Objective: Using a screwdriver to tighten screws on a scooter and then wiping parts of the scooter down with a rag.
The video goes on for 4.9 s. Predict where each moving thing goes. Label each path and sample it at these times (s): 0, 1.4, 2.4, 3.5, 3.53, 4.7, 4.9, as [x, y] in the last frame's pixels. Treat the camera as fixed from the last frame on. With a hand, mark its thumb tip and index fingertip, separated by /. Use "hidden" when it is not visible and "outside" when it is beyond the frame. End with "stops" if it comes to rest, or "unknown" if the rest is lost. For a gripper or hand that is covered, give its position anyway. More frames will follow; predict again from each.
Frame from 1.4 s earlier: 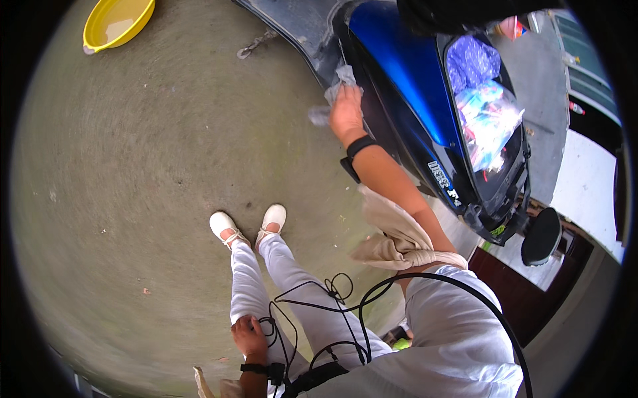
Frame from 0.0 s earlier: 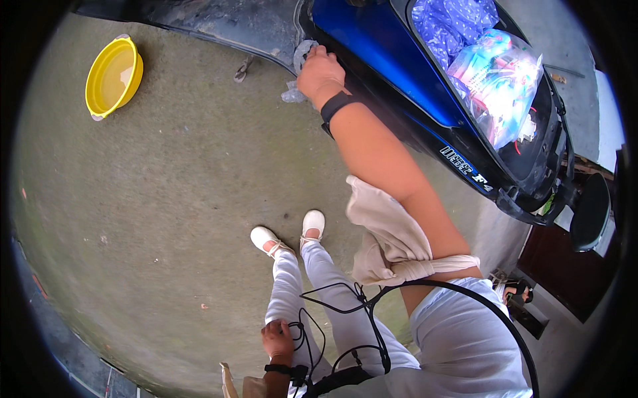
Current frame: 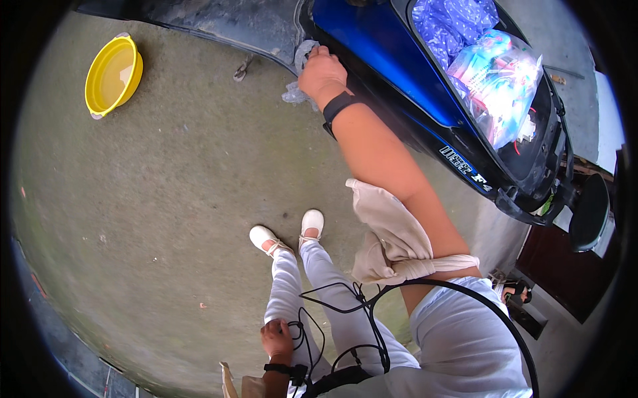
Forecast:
grey rag: [302, 62] [352, 112] hidden [390, 356] [386, 359] [315, 389] [304, 391]
black scooter seat: hidden hidden hidden hidden hidden [532, 80] [511, 105]
right hand: [307, 69]/[318, 48] [360, 119]/[363, 107] [455, 184]/[453, 174] [389, 361]/[394, 351] [383, 366]/[387, 355] [314, 396]/[319, 389] outside/[306, 392]

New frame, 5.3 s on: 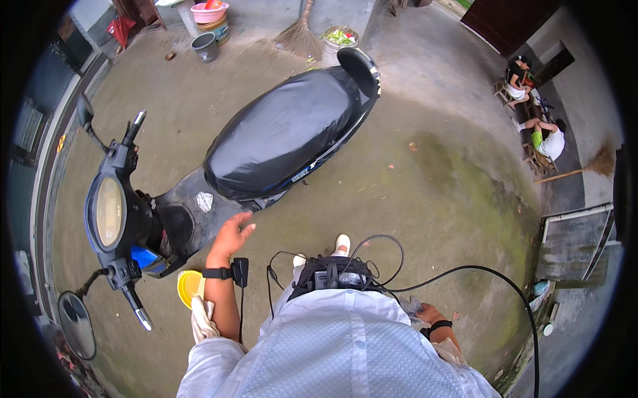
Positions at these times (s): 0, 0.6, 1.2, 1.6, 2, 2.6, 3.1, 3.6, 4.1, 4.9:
grey rag: [412, 308] [417, 283] [361, 134] [362, 134] [355, 121] [350, 140] [333, 148] [329, 149] [336, 160] [341, 137]
left hand: [253, 223]/[249, 211] [236, 206]/[231, 191] [296, 151]/[291, 126] [313, 143]/[309, 140] [309, 144]/[306, 143] [301, 143]/[298, 139] [299, 142]/[295, 138] [301, 142]/[296, 138] [319, 145]/[309, 138] [318, 139]/[309, 138]
right hand: [413, 312]/[419, 307] [422, 283]/[424, 273] [364, 142]/[370, 132] [364, 141]/[371, 133] [352, 133]/[357, 125] [345, 151]/[350, 142] [331, 156]/[332, 154] [321, 157]/[322, 157] [338, 162]/[336, 165] [337, 137]/[339, 139]

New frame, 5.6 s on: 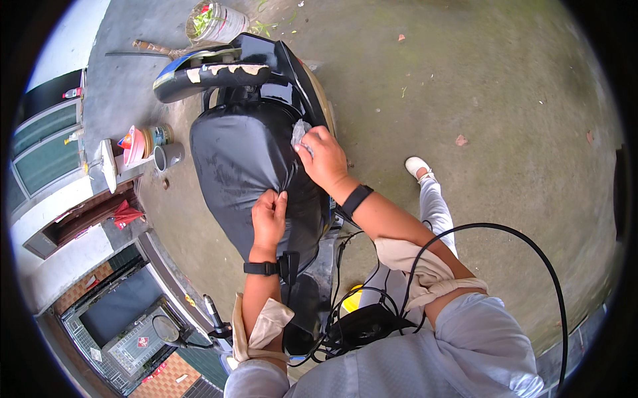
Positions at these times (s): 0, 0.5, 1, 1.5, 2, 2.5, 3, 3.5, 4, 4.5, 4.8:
grey rag: [301, 135] [303, 157] [314, 157] [302, 167] [309, 174] [318, 180] [351, 214] [449, 173] [459, 162] [312, 228] [306, 227]
black scooter seat: [255, 183] [255, 183] [255, 183] [255, 183] [255, 183] [255, 183] [255, 183] [258, 184] [197, 287] [193, 332] [196, 343]
clear plastic bag of colorful packets: hidden hidden hidden hidden hidden hidden hidden hidden [209, 224] [212, 236] [236, 221]
left hand: [283, 190]/[274, 205] [284, 192]/[275, 206] [283, 194]/[276, 207] [283, 184]/[276, 199] [280, 176]/[272, 193] [287, 170]/[276, 187] [290, 163]/[277, 182] [252, 104]/[236, 97] [167, 287]/[162, 274] [186, 358]/[184, 349] [194, 380]/[195, 376]
right hand: [299, 145]/[306, 141] [303, 171]/[310, 166] [315, 160]/[322, 158] [302, 184]/[308, 179] [307, 192]/[312, 188] [318, 192]/[322, 187] [350, 214]/[352, 212] [447, 163]/[450, 160] [457, 158]/[455, 142] [287, 226]/[265, 197] [271, 207]/[253, 199]

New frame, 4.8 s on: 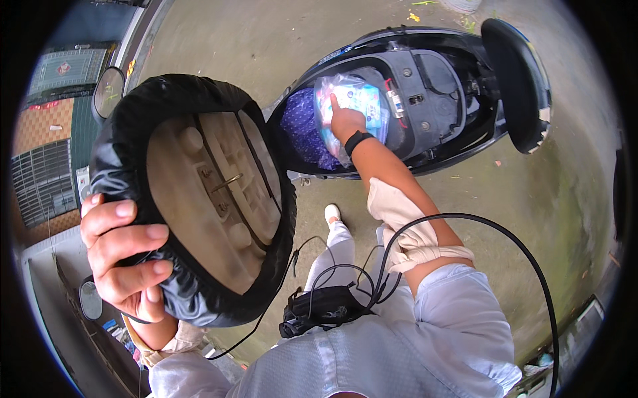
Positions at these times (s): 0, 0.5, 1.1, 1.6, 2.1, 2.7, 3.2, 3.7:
grey rag: [351, 170] [340, 156] [357, 153] [326, 167] [330, 162] [353, 164] [401, 244] [432, 303]
black scooter seat: [194, 197] [204, 202] [205, 199] [201, 192] [218, 195] [248, 173] [448, 136] [419, 121]
left hand: [166, 282]/[160, 265] [186, 286]/[179, 266] [166, 282]/[162, 264] [169, 286]/[166, 269] [196, 278]/[194, 253] [221, 271]/[219, 253] [442, 137]/[452, 124] [443, 133]/[461, 76]
right hand: [338, 116]/[336, 91] [340, 125]/[354, 93] [366, 124]/[374, 116] [332, 140]/[332, 138] [332, 134]/[336, 138] [349, 139]/[348, 106] [386, 164]/[396, 144] [442, 294]/[449, 294]

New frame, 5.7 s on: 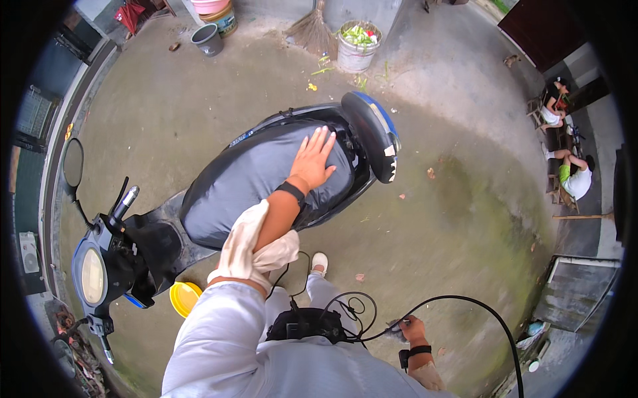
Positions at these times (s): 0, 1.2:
grey rag: [397, 329] [365, 357]
black scooter seat: [265, 185] [229, 246]
left hand: [334, 163]/[332, 133] [195, 350]/[198, 348]
right hand: [399, 318]/[405, 316] [366, 358]/[375, 343]

